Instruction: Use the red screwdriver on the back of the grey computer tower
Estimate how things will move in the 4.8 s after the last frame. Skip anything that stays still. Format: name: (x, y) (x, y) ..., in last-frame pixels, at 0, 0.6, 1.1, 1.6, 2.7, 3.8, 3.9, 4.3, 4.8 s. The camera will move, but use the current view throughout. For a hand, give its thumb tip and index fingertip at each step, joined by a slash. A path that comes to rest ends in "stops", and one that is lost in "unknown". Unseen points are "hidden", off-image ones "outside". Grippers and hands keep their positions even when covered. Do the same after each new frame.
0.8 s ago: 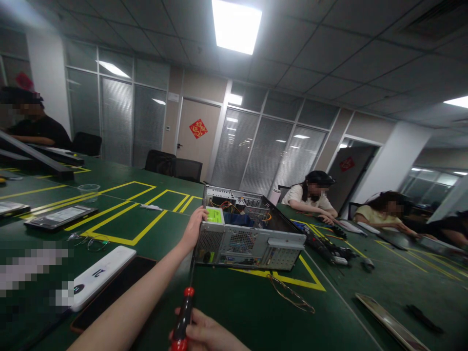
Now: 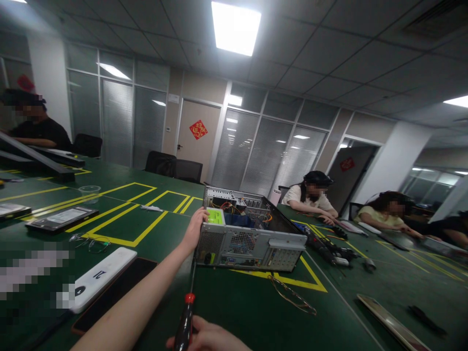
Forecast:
red and black screwdriver: (188, 308) (195, 304) (192, 308) (197, 308) (202, 307) (219, 290) (219, 290) (227, 282) (227, 279)
right hand: outside/(180, 322) (189, 329)/(187, 326) (185, 318)/(184, 328) (197, 300)/(188, 322) (198, 311)/(195, 318) (217, 290)/(210, 292) (215, 288)/(210, 291) (226, 275)/(216, 283) (230, 298)/(221, 278)

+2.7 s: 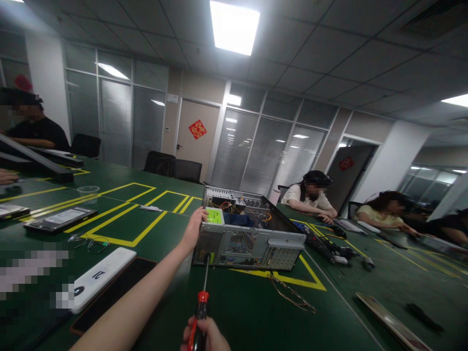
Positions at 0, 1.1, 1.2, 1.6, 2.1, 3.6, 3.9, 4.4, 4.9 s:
red and black screwdriver: (202, 306) (218, 290) (218, 290) (226, 282) (226, 278) (234, 279) (231, 279) (228, 274) (234, 278)
right hand: (198, 310)/(195, 317) (216, 289)/(210, 292) (215, 288)/(209, 291) (226, 274)/(216, 283) (229, 298)/(220, 277) (233, 289)/(227, 285) (234, 287)/(221, 276) (235, 293)/(220, 270) (232, 283)/(224, 274)

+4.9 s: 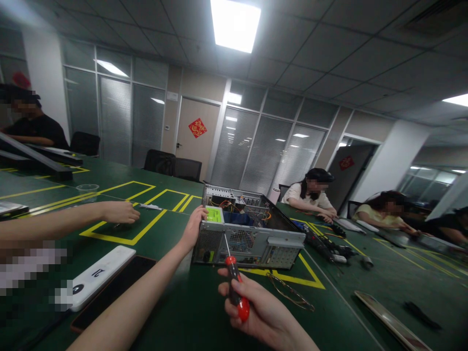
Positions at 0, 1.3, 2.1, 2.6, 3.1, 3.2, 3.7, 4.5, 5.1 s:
right hand: (232, 281)/(223, 273) (231, 292)/(219, 275) (234, 292)/(221, 273) (231, 270)/(219, 275) (232, 271)/(223, 285) (230, 275)/(220, 283) (232, 270)/(224, 285) (239, 268)/(227, 275) (235, 268)/(224, 277)

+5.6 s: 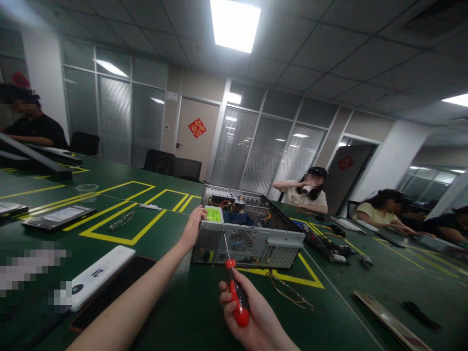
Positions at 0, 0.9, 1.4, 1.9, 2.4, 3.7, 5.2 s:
red and black screwdriver: (233, 279) (230, 282) (231, 283) (202, 306) (203, 308) (198, 307) (204, 306)
right hand: (234, 269)/(223, 282) (233, 270)/(223, 279) (234, 274)/(223, 282) (200, 289)/(193, 309) (206, 296)/(194, 311) (207, 299)/(188, 311) (207, 294)/(196, 310)

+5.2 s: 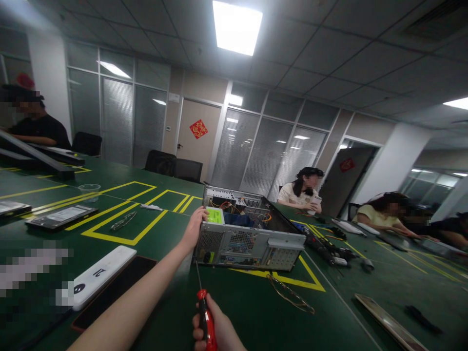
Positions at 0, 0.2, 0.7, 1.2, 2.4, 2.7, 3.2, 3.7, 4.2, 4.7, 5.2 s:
right hand: (207, 295)/(196, 311) (199, 297)/(198, 311) (203, 296)/(197, 315) (208, 294)/(195, 309) (203, 295)/(189, 310) (198, 294)/(191, 309) (202, 297)/(193, 309) (202, 302)/(200, 310) (205, 298)/(193, 311) (208, 290)/(196, 307) (207, 298)/(196, 312)

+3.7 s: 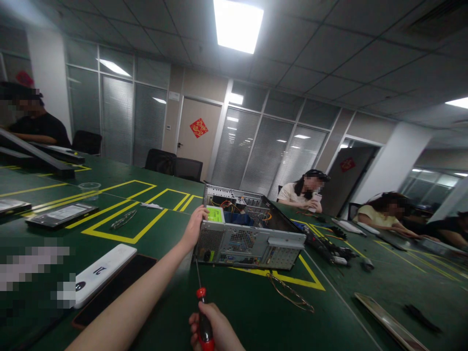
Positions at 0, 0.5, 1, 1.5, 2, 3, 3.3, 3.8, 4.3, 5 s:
red and black screwdriver: (203, 305) (201, 306) (206, 304) (203, 305) (201, 305) (225, 288) (234, 282) (234, 281) (228, 278) (236, 276)
right hand: (202, 300)/(200, 309) (205, 296)/(194, 309) (208, 289)/(196, 305) (207, 296)/(196, 311) (208, 295)/(193, 307) (227, 273)/(218, 282) (236, 269)/(227, 275) (235, 268)/(225, 272) (232, 294)/(222, 271) (236, 264)/(231, 270)

